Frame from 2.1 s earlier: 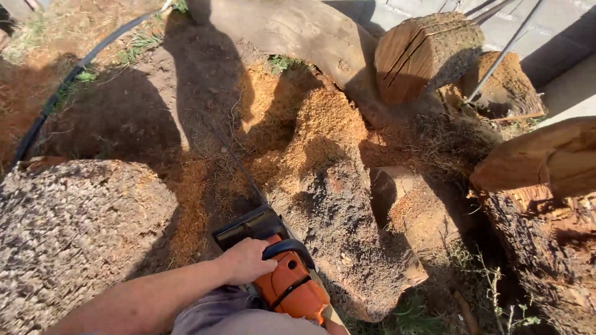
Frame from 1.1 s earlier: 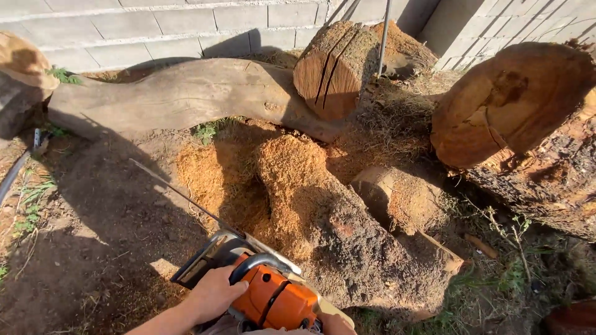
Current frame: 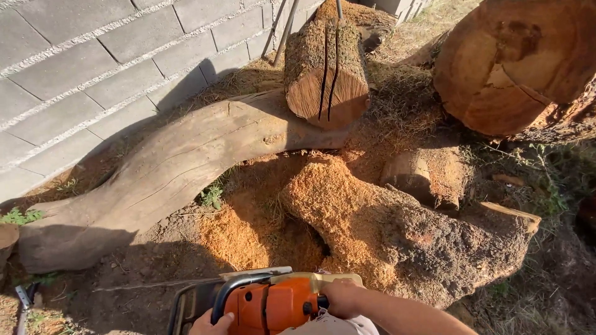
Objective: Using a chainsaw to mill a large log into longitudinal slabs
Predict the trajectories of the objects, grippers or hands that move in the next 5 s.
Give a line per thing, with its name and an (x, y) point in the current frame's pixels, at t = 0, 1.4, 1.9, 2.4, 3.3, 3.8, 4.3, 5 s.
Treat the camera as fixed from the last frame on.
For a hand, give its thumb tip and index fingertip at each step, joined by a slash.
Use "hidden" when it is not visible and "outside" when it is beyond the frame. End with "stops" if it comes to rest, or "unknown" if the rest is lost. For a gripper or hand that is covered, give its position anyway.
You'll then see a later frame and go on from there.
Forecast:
orange chainsaw: (251, 302) (325, 109) (328, 120) (333, 101) (334, 98) (335, 100) (338, 95) (340, 83)
left hand: (232, 305)/(232, 315) (322, 113)/(315, 113) (332, 91)/(330, 95) (340, 71)/(339, 76) (341, 71)/(340, 75) (348, 71)/(342, 76) (358, 71)/(345, 75) (359, 60)/(347, 63)

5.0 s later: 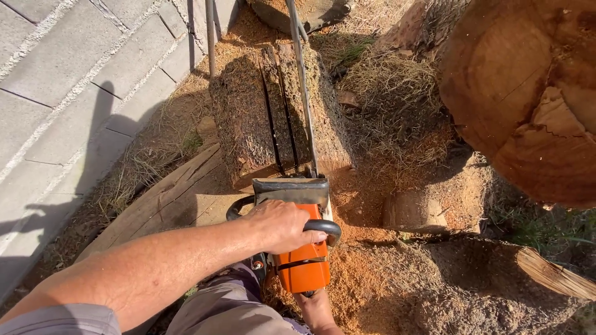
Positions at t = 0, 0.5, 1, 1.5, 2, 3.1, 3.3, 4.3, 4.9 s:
orange chainsaw: (298, 234) (296, 232) (296, 228) (295, 225) (295, 223) (291, 222) stops
left hand: (321, 238)/(300, 239) (319, 228)/(304, 227) (318, 222)/(301, 221) (319, 216)/(304, 214) (316, 212)/(295, 212) (313, 209)/(313, 194) (315, 207)/(307, 200) (324, 206)/(298, 197) (324, 205)/(302, 193)
right hand: (292, 289)/(293, 282) (290, 291)/(290, 279) (290, 293)/(289, 287) (290, 293)/(290, 289) (292, 294)/(295, 304) (290, 296)/(301, 306) stops

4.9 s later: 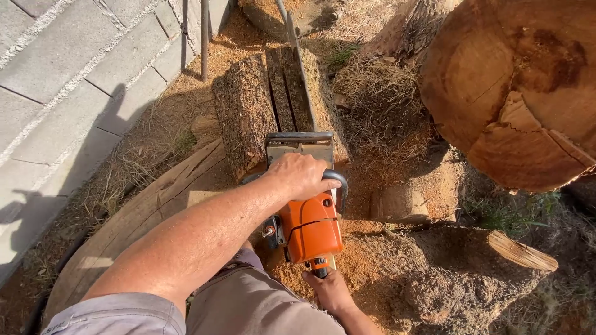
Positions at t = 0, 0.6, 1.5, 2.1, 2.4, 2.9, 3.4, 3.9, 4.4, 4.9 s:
orange chainsaw: (305, 203) (307, 199) (310, 197) (310, 195) (310, 194) (309, 192) (309, 191) (309, 190) stops
left hand: (342, 186)/(320, 178) (340, 184)/(329, 173) (343, 181)/(321, 168) (340, 180)/(327, 165) (342, 178)/(327, 165) (340, 175)/(327, 162) (340, 173)/(327, 161) (339, 171)/(324, 161) stops
right hand: (305, 275)/(314, 283) (304, 272)/(310, 265) (308, 271)/(321, 248) (327, 265)/(319, 259) (327, 264)/(313, 261) (325, 263)/(315, 260) (326, 262)/(311, 267) (327, 262)/(320, 259) (327, 260)/(317, 261) (324, 258)/(312, 276)

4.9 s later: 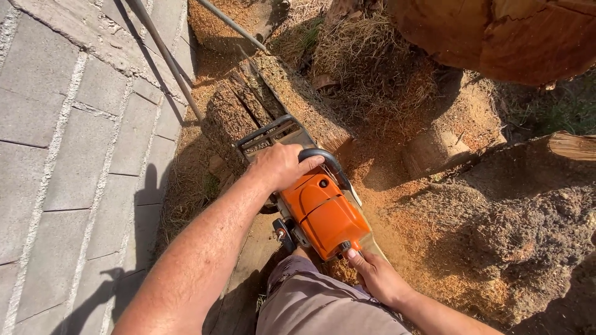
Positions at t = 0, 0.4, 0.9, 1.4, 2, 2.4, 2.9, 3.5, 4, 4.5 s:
orange chainsaw: (306, 190) (304, 188) (303, 187) (303, 186) (300, 185) (299, 184) (298, 182) (297, 180) stops
left hand: (322, 161)/(307, 161) (320, 158)/(307, 160) (320, 156)/(301, 161) (318, 155)/(303, 161) (315, 153)/(299, 162) (313, 152)/(296, 161) (312, 150)/(296, 160) (311, 147)/(294, 157) (310, 144)/(293, 156) (306, 141)/(298, 146)
right hand: (350, 251)/(350, 271) (349, 250)/(345, 267) (347, 249)/(353, 272) (346, 249)/(352, 271) (344, 247)/(347, 269) (343, 245)/(346, 270) (341, 243)/(347, 269) (342, 245)/(349, 268) (341, 241)/(344, 267) (340, 241)/(340, 266)

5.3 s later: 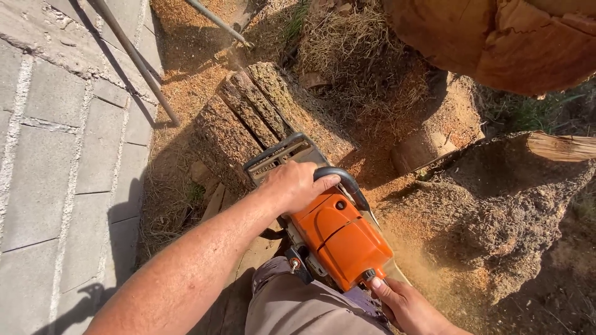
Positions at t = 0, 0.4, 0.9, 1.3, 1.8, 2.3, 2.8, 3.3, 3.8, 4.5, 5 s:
orange chainsaw: (321, 212) (320, 211) (319, 210) (319, 210) (345, 223) (352, 229) (352, 233) (354, 238) (354, 239) (349, 237) (342, 234)
left hand: (337, 179)/(323, 180) (336, 179)/(319, 184) (336, 176)/(318, 185) (336, 179)/(321, 181) (364, 194)/(343, 196) (374, 209)/(353, 209) (375, 214)/(351, 209) (374, 220)/(351, 216) (374, 223)/(352, 219) (381, 220)/(354, 217) (372, 223)/(354, 214)
right hand: (369, 275)/(379, 304) (369, 276)/(378, 303) (369, 276)/(373, 304) (369, 279)/(377, 303) (382, 307)/(384, 276) (388, 297)/(386, 275) (386, 293)/(382, 273) (384, 294)/(380, 264) (384, 290)/(377, 267) (376, 285)/(370, 269) (369, 287)/(369, 262)

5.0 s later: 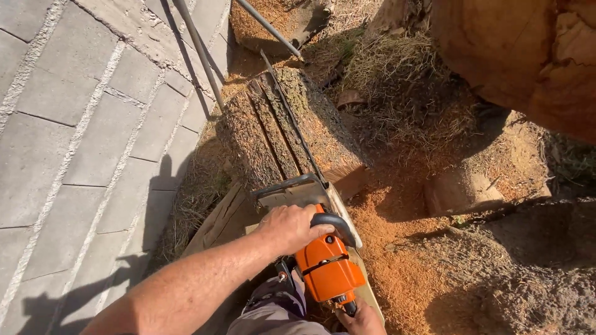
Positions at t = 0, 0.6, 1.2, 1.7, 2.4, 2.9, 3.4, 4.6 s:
orange chainsaw: (314, 243) (313, 245) (306, 237) (303, 235) (300, 232) (297, 230) stops
left hand: (330, 231)/(319, 219) (329, 232)/(319, 221) (321, 218)/(318, 211) (314, 212)/(314, 206) (313, 208)/(314, 202) (318, 206)/(307, 198) (320, 206)/(308, 194) (319, 203)/(306, 191)
right hand: (335, 312)/(346, 287) (333, 311)/(339, 309) (324, 313)/(329, 312) (321, 313)/(332, 305) (320, 315)/(327, 301) (314, 314)/(320, 312) (312, 313)/(318, 309) (313, 315)/(324, 319)

